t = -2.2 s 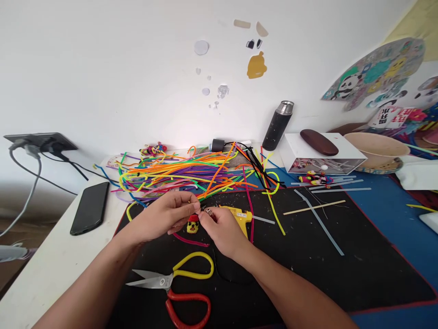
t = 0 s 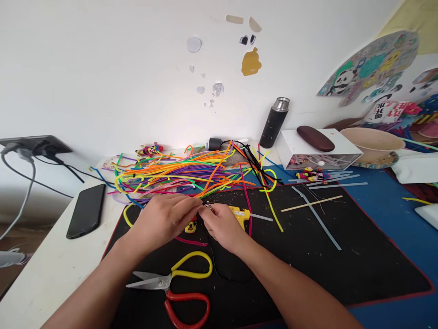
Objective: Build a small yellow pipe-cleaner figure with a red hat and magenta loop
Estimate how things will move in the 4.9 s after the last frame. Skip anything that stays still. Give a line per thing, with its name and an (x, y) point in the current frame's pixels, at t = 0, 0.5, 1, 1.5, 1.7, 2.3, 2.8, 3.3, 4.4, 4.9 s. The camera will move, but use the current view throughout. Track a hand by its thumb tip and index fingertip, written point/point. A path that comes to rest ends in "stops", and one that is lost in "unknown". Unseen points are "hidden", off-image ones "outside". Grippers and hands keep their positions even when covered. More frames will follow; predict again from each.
pink lighter: (207, 208) (206, 209) (212, 202) (220, 196) (220, 195) (225, 191) (213, 202) stops
left hand: (198, 208)/(200, 209) (200, 204)/(194, 216) (199, 197)/(193, 206) (199, 200)/(196, 208) (202, 201)/(198, 210) (197, 198)/(190, 207) (200, 199)/(193, 207) (203, 204)/(196, 212) (202, 205)/(194, 214) (191, 204)/(199, 201)
right hand: (195, 206)/(210, 220) (196, 210)/(208, 224) (197, 200)/(211, 209) (208, 190)/(212, 200) (204, 193)/(210, 201) (214, 185)/(214, 196) (202, 197)/(206, 214) (200, 202)/(215, 218) stops

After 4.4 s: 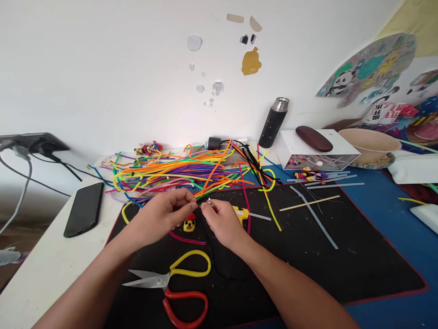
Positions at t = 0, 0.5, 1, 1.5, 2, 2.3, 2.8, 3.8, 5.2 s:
pink lighter: (211, 205) (210, 204) (206, 207) (202, 211) (207, 204) (217, 198) (224, 190) (225, 191) (209, 207)
short black pipe cleaner: (199, 203) (198, 198) (196, 194) (195, 190) (194, 190) (195, 190) (197, 191) (200, 195) hidden
left hand: (201, 204)/(193, 213) (191, 203)/(198, 200) (192, 206)/(200, 200) (189, 191)/(191, 190) (189, 191)/(191, 192) (190, 191)/(191, 194) (189, 193)/(192, 198) (194, 196)/(195, 202) (193, 205)/(200, 198)

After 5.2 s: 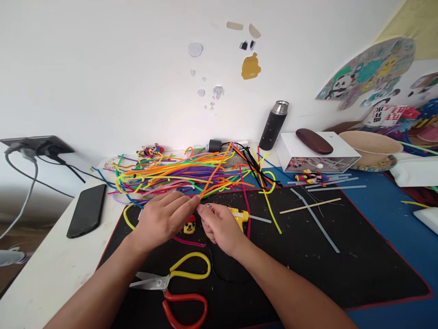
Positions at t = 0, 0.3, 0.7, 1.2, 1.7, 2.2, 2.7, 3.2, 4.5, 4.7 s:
pink lighter: (209, 209) (209, 210) (209, 210) (209, 211) (209, 211) (209, 211) (209, 211) (209, 212) (194, 214) (194, 214)
left hand: (193, 207)/(199, 200) (194, 209)/(200, 202) (194, 210)/(201, 203) (194, 211)/(201, 203) (193, 208)/(200, 202) (194, 206)/(201, 200) (194, 209)/(204, 202) (194, 208)/(201, 202) (188, 198)/(192, 197) (188, 197)/(191, 195)
right hand: (194, 203)/(208, 221) (192, 206)/(207, 223) (194, 210)/(208, 225) (195, 210)/(208, 226) (193, 204)/(209, 222) (196, 201)/(210, 220) (192, 209)/(207, 226) (193, 207)/(207, 224) (188, 212)/(183, 222) (188, 212)/(188, 221)

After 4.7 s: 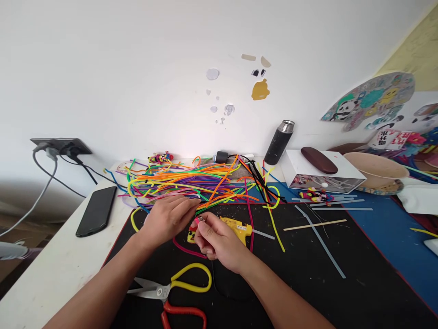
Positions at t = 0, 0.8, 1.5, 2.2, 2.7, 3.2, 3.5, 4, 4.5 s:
pink lighter: (201, 223) hidden hidden hidden hidden (203, 232) (187, 243) (169, 249) (168, 243)
short black pipe cleaner: hidden (203, 203) (204, 204) (208, 208) (205, 205) (188, 205) (169, 218) (157, 222) (155, 222)
left hand: (196, 206)/(199, 204) (195, 207)/(200, 205) (196, 208)/(200, 206) (199, 215)/(208, 211) (197, 209)/(201, 207) (182, 203)/(185, 203) (162, 220)/(166, 221) (149, 221)/(154, 220) (149, 223)/(155, 223)
right hand: (196, 221)/(194, 229) (202, 214)/(201, 231) (206, 210)/(214, 234) (200, 216)/(212, 234) (205, 210)/(211, 232) (205, 213)/(189, 231) (172, 250)/(177, 265) (151, 260)/(158, 253) (166, 256)/(166, 254)

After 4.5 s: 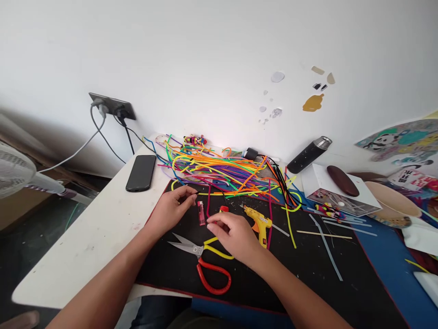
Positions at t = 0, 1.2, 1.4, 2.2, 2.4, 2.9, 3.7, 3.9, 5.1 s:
scissors with red and yellow handles: (203, 252) (203, 254) (203, 252) (233, 232) (233, 234) (247, 235) (241, 245) (240, 243) (237, 239)
short black pipe cleaner: (200, 196) (200, 196) (199, 195) (218, 211) (231, 214) (237, 194) (226, 194) (228, 198) (229, 212)
left hand: (197, 195)/(198, 196) (198, 196)/(198, 196) (197, 195)/(196, 195) (218, 211)/(210, 213) (236, 214)/(227, 217) (240, 200)/(229, 203) (223, 195)/(219, 199) (224, 202)/(222, 206) (225, 215)/(223, 221)
right hand: (209, 225)/(206, 224) (210, 273)/(205, 257) (211, 274)/(204, 255) (242, 246)/(232, 241) (247, 247)/(232, 240) (253, 239)/(236, 234) (250, 247)/(224, 238) (243, 244)/(224, 237) (237, 236)/(221, 236)

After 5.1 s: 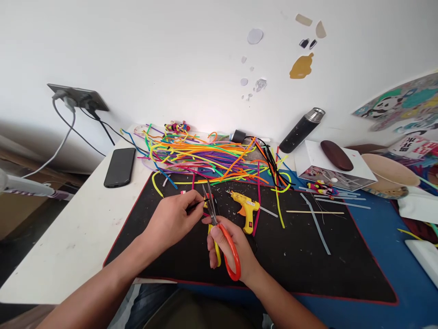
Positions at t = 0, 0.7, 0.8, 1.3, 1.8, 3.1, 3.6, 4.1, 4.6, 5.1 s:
scissors with red and yellow handles: (216, 226) (216, 226) (215, 226) (216, 225) (219, 224) (227, 219) (227, 229) (238, 230) (251, 226) (255, 224)
short black pipe cleaner: (207, 199) (208, 199) (208, 199) (209, 199) (210, 201) (213, 183) (196, 177) hidden hidden hidden
left hand: (203, 203)/(202, 209) (203, 203)/(202, 209) (203, 203)/(202, 208) (204, 204)/(203, 209) (206, 204)/(205, 208) (209, 185)/(205, 188) (192, 178)/(193, 178) (198, 175)/(200, 173) (218, 180)/(218, 181) (216, 177)/(216, 180)
right hand: (210, 224)/(201, 224) (210, 224)/(201, 224) (210, 224)/(201, 224) (212, 223)/(202, 224) (212, 224)/(205, 226) (225, 214)/(213, 224) (225, 227)/(213, 233) (235, 228)/(223, 234) (251, 223)/(236, 228) (253, 221)/(241, 225)

